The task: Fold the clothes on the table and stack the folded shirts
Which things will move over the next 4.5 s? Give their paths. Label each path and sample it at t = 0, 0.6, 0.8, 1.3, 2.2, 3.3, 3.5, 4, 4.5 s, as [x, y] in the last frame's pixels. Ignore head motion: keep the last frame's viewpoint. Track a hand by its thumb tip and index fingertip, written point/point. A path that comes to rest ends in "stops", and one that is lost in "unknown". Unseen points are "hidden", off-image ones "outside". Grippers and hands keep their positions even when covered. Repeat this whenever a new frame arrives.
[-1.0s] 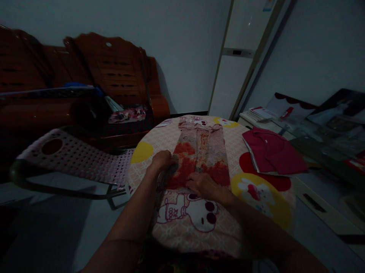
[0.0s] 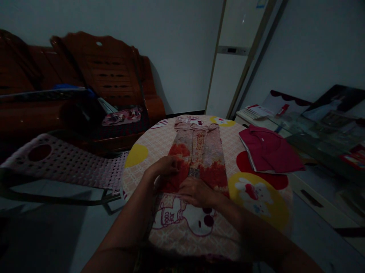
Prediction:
pink and red floral shirt: [197, 158] [199, 157] [201, 157] [201, 157] [195, 159] [197, 143] [197, 143] [198, 141] [199, 161]
left hand: [176, 169]/[174, 171] [202, 144]/[205, 139] [205, 142]/[210, 137] [201, 138]/[207, 135] [190, 160]/[190, 162] [184, 134]/[189, 133] [187, 139]/[192, 136] [185, 151]/[191, 149] [187, 179]/[189, 181]
right hand: [180, 198]/[180, 196] [194, 187]/[197, 186] [199, 189]/[199, 188] [200, 191]/[196, 189] [208, 193]/[206, 190] [213, 143]/[206, 139] [211, 148]/[205, 144] [211, 157]/[207, 157] [218, 185]/[219, 186]

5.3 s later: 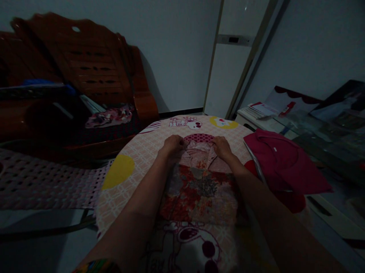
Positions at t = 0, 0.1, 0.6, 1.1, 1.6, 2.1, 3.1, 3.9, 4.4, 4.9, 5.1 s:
left hand: [182, 146]/[182, 145] [180, 143]/[181, 142] [185, 150]/[182, 149] [182, 141]/[182, 139] [181, 145]/[181, 143] [177, 132]/[179, 132] [173, 137]/[173, 138] [183, 132]/[182, 133] [183, 128]/[184, 128] unknown
right hand: [215, 146]/[210, 143] [215, 142]/[212, 142] [227, 136]/[224, 136] unknown

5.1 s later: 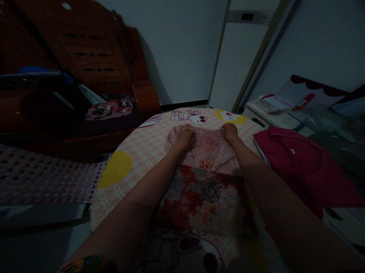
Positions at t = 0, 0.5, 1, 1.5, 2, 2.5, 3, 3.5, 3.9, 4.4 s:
left hand: [193, 138]/[195, 136] [197, 141]/[198, 135] [197, 141]/[198, 134] [197, 142]/[198, 134] [188, 135]/[190, 134] [168, 140]/[168, 141] [180, 132]/[180, 132] [172, 132]/[176, 127] [178, 129]/[182, 125] [177, 125]/[179, 124]
right hand: [222, 129]/[222, 131] [223, 131]/[220, 131] [220, 127]/[219, 128] [220, 126]/[218, 127] [240, 143]/[240, 143] [218, 145]/[214, 145] [188, 154]/[189, 144] [192, 149]/[193, 140] [193, 151]/[190, 140] [196, 150]/[195, 141]

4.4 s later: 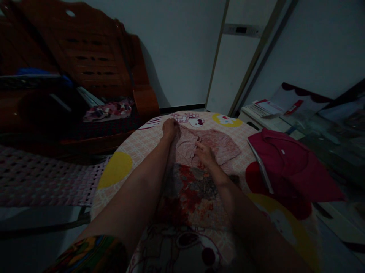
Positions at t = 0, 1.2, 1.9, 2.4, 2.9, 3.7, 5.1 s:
pink and red floral shirt: [197, 177] [204, 176] [204, 176] [205, 177] [206, 178] [206, 179] [199, 175]
left hand: [176, 127]/[178, 126] [206, 143]/[206, 140] [215, 145]/[216, 144] [216, 139]/[212, 131] [206, 145]/[209, 130] unknown
right hand: [194, 151]/[193, 142] [226, 138]/[222, 136] [239, 145]/[238, 146] [219, 125]/[220, 126] [223, 134]/[219, 131] [226, 132]/[226, 128] [218, 172]/[216, 173]

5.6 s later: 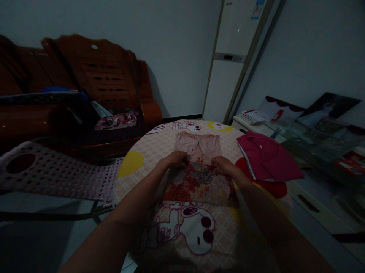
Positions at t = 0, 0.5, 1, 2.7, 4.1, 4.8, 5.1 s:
pink and red floral shirt: [197, 168] [198, 167] [198, 159] [197, 157] [199, 161] stops
left hand: [183, 167]/[186, 163] [185, 162]/[185, 163] [182, 138]/[184, 137] [178, 136]/[177, 135] [169, 159]/[173, 160] [177, 148]/[179, 149] [175, 149]/[173, 150]
right hand: [216, 173]/[212, 168] [215, 167]/[215, 169] [211, 141]/[209, 141] [213, 139]/[216, 139] [227, 162]/[222, 162] [224, 154]/[221, 153] [223, 157]/[224, 160]

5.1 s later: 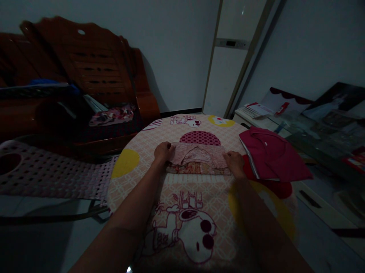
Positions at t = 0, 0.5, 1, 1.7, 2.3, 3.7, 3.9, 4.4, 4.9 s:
left hand: [173, 146]/[171, 147] [175, 146]/[172, 147] [175, 143]/[171, 139] [175, 143]/[172, 138] [174, 142]/[173, 139] [175, 144]/[172, 148] [175, 145]/[172, 151] [173, 145]/[171, 147] [173, 144]/[172, 147]
right hand: [225, 154]/[225, 157] [224, 155]/[224, 155] [228, 149]/[224, 150] [223, 147]/[222, 147] [223, 148]/[222, 145] stops

